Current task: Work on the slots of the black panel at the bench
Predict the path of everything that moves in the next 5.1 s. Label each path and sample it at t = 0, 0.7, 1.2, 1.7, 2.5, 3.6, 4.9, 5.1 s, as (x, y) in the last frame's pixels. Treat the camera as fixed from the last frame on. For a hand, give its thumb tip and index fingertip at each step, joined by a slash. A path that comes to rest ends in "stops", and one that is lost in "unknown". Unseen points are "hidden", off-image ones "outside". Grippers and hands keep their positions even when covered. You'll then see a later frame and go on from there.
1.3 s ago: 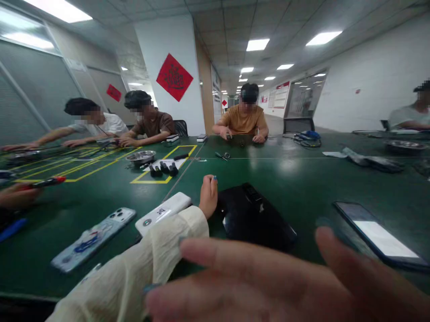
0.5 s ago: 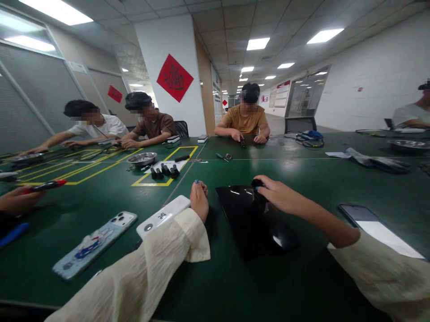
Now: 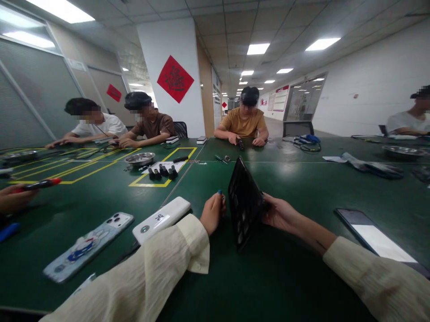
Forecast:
left hand: (222, 191)/(224, 203) (231, 200)/(229, 209) (229, 199)/(228, 209) (229, 200)/(229, 210) (228, 199)/(227, 215) (230, 205)/(230, 209) (233, 203)/(231, 213) (232, 202)/(231, 215)

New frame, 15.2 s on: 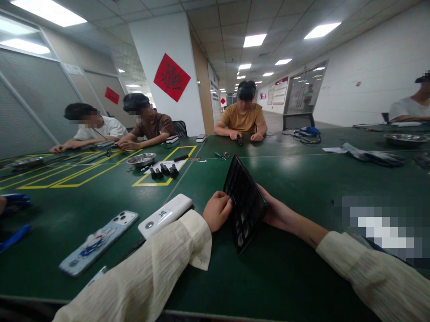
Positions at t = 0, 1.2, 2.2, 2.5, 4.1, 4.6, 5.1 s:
left hand: (232, 200)/(233, 210) (233, 200)/(235, 207) (233, 200)/(232, 210) (233, 200)/(230, 212) (232, 200)/(230, 204) (234, 192)/(234, 196) (231, 192)/(230, 206)

